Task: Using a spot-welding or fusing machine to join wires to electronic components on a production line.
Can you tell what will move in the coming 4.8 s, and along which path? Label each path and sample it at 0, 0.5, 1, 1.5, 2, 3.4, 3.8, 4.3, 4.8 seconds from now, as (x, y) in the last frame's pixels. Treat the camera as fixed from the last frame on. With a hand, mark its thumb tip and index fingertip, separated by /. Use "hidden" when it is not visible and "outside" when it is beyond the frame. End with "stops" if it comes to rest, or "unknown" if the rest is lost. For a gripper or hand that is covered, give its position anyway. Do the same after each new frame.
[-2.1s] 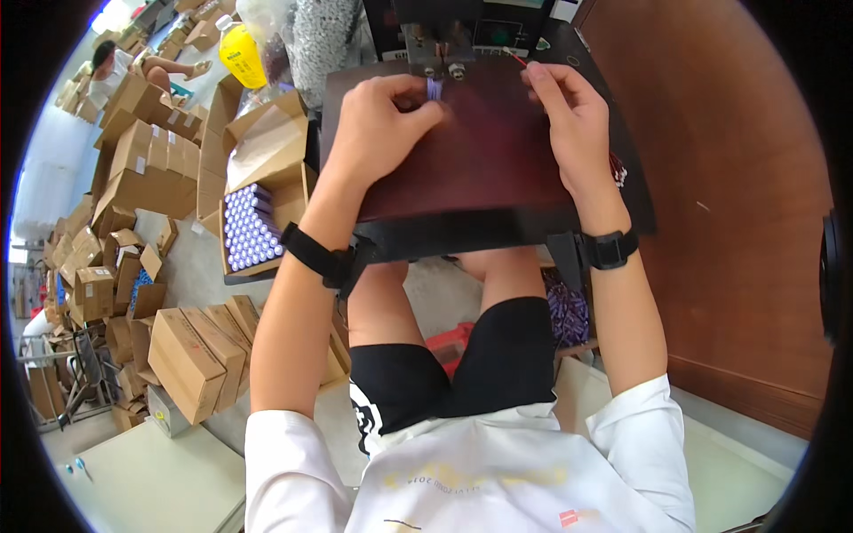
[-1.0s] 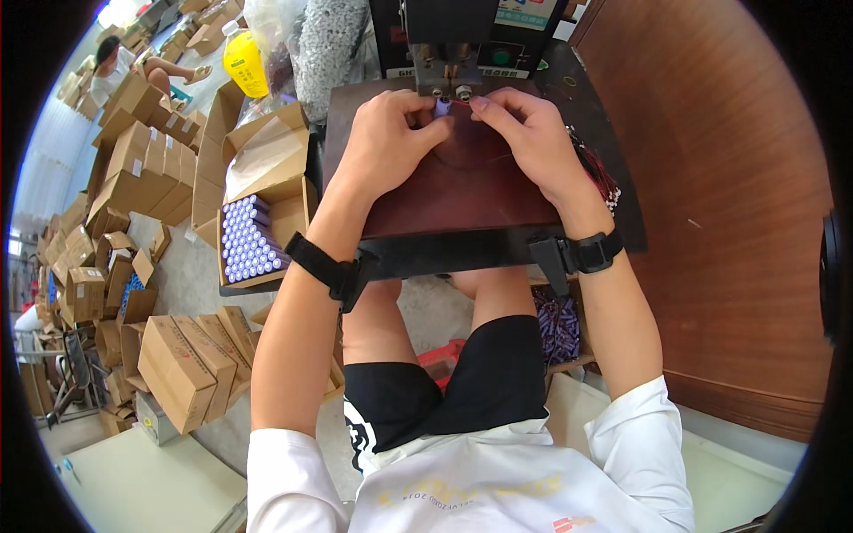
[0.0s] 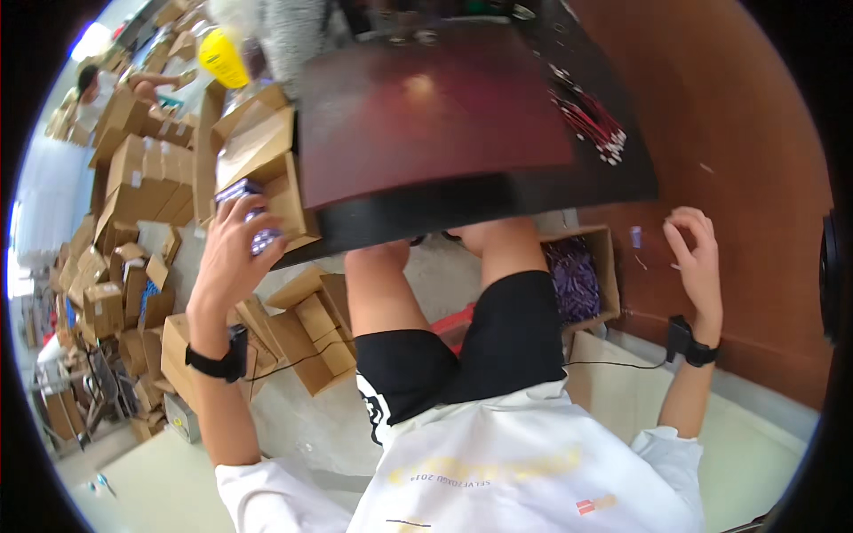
purple cylindrical battery: hidden hidden hidden (263, 233) (276, 171) (367, 122) (367, 121) (371, 119) (402, 65)
red and black wire lead: hidden hidden hidden hidden hidden (589, 106) (595, 89) (577, 63) (499, 55)
left hand: (273, 241)/(275, 226) (261, 256)/(265, 238) (258, 255)/(264, 235) (254, 255)/(258, 236) (271, 180)/(270, 159) (382, 135)/(372, 120) (382, 134)/(372, 123) (388, 136)/(375, 126) (414, 79)/(390, 72)
right hand: (672, 227)/(674, 227) (686, 497)/(679, 492) (657, 503)/(663, 494) (618, 522)/(637, 509) outside (591, 118)/(593, 114) (596, 98)/(595, 96) (607, 85)/(587, 60) (513, 56)/(506, 57)

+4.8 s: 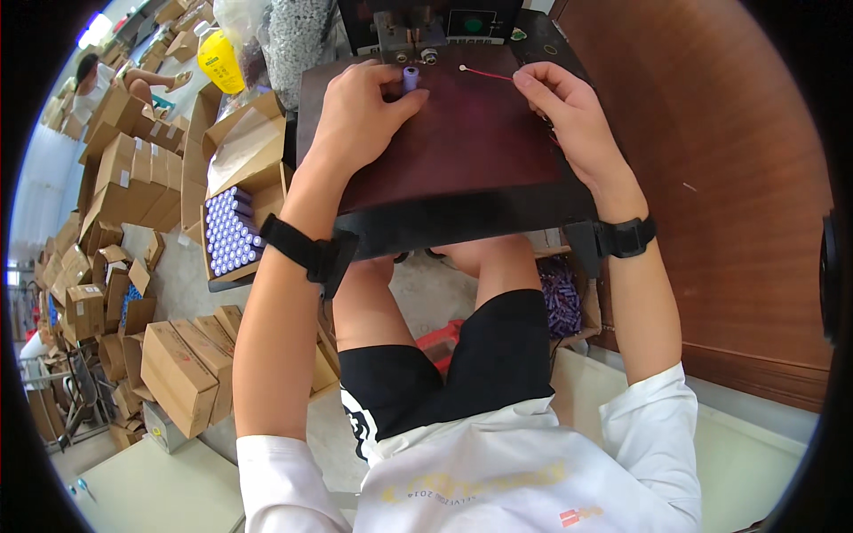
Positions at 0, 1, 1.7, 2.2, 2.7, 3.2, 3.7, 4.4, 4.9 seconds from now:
red and black wire lead: (507, 77) (500, 81) (504, 77) (508, 87) (502, 88) (503, 89) (502, 90) (463, 81) (455, 77)
left hand: (422, 95)/(398, 86) (427, 95)/(408, 84) (426, 96)/(412, 86) (428, 97)/(413, 85) (428, 95)/(410, 85) (429, 93)/(410, 79) (429, 91)/(407, 83) (400, 89)/(390, 83) (424, 99)/(402, 96)
right hand: (520, 79)/(512, 79) (512, 76)/(506, 83) (515, 72)/(508, 82) (520, 81)/(514, 92) (512, 82)/(507, 91) (516, 83)/(509, 90) (512, 83)/(507, 93) (481, 76)/(481, 86) (470, 72)/(470, 84)

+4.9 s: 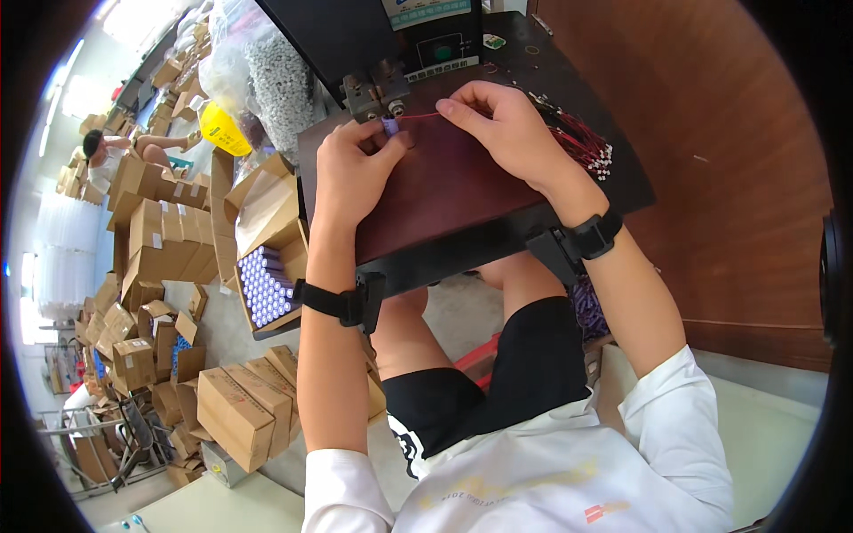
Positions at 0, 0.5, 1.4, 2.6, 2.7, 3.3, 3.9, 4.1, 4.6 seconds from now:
purple cylindrical battery: (391, 127) (390, 128) (605, 174) hidden hidden hidden hidden hidden hidden
red and black wire lead: (431, 115) (424, 116) (626, 165) hidden hidden hidden hidden hidden hidden
purple cylindrical battery: hidden hidden hidden (344, 167) (346, 166) (372, 150) (393, 126) stops
red and black wire lead: hidden hidden hidden (562, 135) (565, 133) (479, 117) (467, 109) (480, 109) (481, 108)
left hand: (408, 142)/(390, 141) (407, 143)/(389, 137) (356, 193)/(352, 178) (358, 172)/(354, 160) (361, 173)/(357, 161) (388, 163)/(375, 155) (407, 142)/(390, 139) stops
right hand: (442, 107)/(448, 116) (436, 108)/(445, 115) (640, 153)/(633, 156) (571, 141)/(576, 140) (574, 136)/(578, 136) (502, 126)/(496, 129) (487, 100)/(487, 112) (495, 102)/(494, 112) (498, 102)/(495, 112)

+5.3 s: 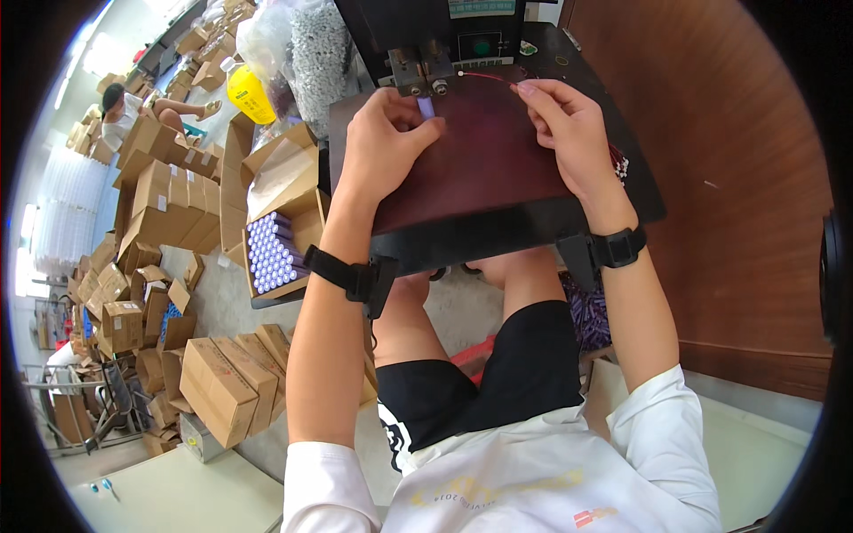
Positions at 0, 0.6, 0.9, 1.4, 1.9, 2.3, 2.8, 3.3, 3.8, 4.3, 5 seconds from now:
purple cylindrical battery: (425, 107) (418, 111) (411, 106) (391, 102) (382, 100) (424, 109) (428, 107) (428, 104) (428, 105) (427, 103) hidden
red and black wire lead: (504, 81) (474, 107) (471, 139) (465, 159) (463, 108) (447, 101) (445, 101) (443, 96) (441, 96) (443, 95) hidden
left hand: (438, 121)/(416, 115) (427, 121)/(418, 111) (423, 120)/(415, 111) (401, 112)/(395, 103) (396, 107)/(391, 102) (437, 125)/(422, 113) (439, 121)/(427, 108) (440, 121)/(426, 110) (439, 120)/(426, 110) (438, 119)/(423, 110) (292, 250)/(290, 238)
right hand: (526, 91)/(515, 90) (499, 104)/(490, 101) (498, 121)/(485, 115) (469, 155)/(471, 143) (467, 117)/(468, 117) (460, 102)/(456, 107) (452, 96)/(451, 104) (452, 97)/(448, 98) (455, 97)/(452, 98) (452, 95)/(450, 94) (663, 240)/(665, 242)

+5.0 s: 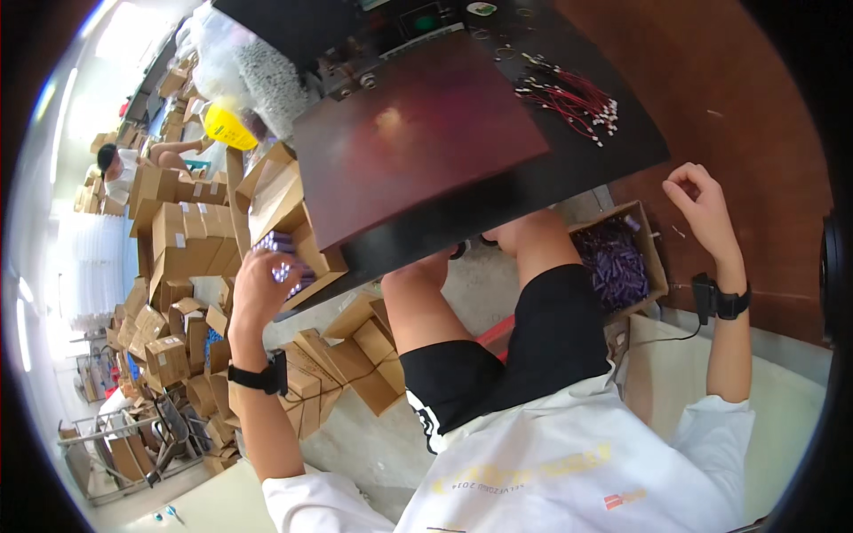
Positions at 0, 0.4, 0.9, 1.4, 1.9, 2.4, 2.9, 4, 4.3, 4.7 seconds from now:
purple cylindrical battery: hidden hidden (326, 164) (347, 144) (361, 140) (367, 130) (389, 101) (386, 99) (385, 102) (346, 107)
red and black wire lead: hidden hidden hidden (550, 111) (575, 95) (538, 46) (435, 75) (433, 74) (436, 57) (418, 112)
left hand: (292, 267)/(288, 256) (294, 263)/(289, 263) (316, 165)/(315, 154) (367, 148)/(358, 140) (375, 150)/(364, 141) (378, 148)/(362, 139) (396, 118)/(383, 111) (396, 113)/(381, 107) (390, 116)/(374, 106) (350, 108)/(344, 105)
right hand: (667, 182)/(670, 185) (594, 146)/(600, 142) (560, 127)/(571, 124) (553, 117)/(570, 120) (577, 97)/(578, 95) (546, 54)/(541, 57) (442, 73)/(437, 82) (439, 64)/(434, 78) (442, 60)/(436, 61) (422, 102)/(430, 100)

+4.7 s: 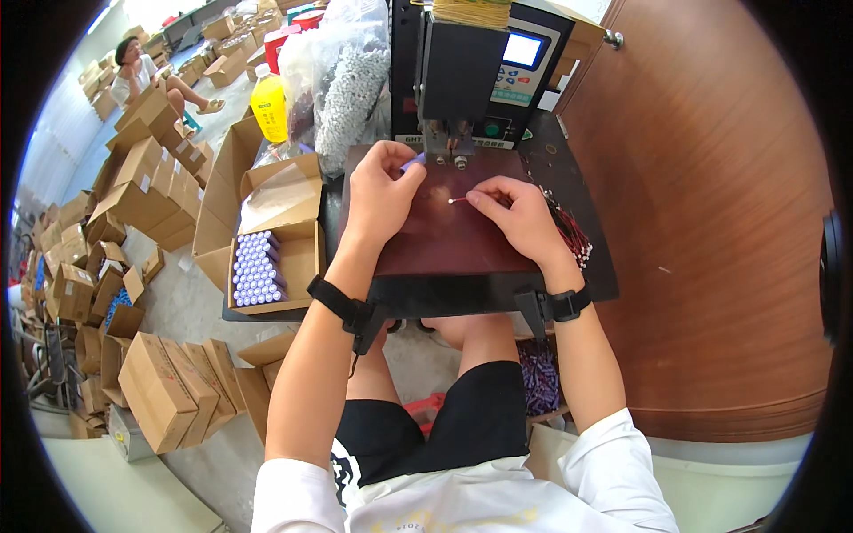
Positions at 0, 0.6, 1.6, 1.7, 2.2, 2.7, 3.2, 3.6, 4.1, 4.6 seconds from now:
purple cylindrical battery: (413, 163) (444, 176) (442, 174) (444, 176) (591, 315) hidden hidden hidden hidden hidden
red and black wire lead: (465, 199) (466, 169) (461, 168) (462, 172) (610, 302) hidden hidden hidden hidden hidden
purple cylindrical battery: hidden hidden hidden hidden hidden hidden hidden (375, 190) (423, 192) (428, 189)
red and black wire lead: hidden hidden hidden hidden hidden hidden (557, 255) (566, 251) (574, 261) (562, 198)
left hand: (418, 166)/(411, 160) (447, 187)/(431, 180) (447, 189)/(434, 176) (445, 190)/(435, 177) (348, 214)/(352, 203) (270, 275)/(266, 269) (276, 261)/(262, 252) (389, 198)/(383, 193) (431, 203)/(421, 194) (436, 204)/(414, 204)
right hand: (475, 194)/(476, 194) (472, 167)/(471, 180) (467, 169)/(467, 178) (470, 173)/(469, 181) (620, 300)/(623, 307) (559, 270)/(567, 269) (561, 263)/(565, 256) (579, 262)/(573, 252) (588, 265)/(577, 262) (571, 198)/(566, 205)

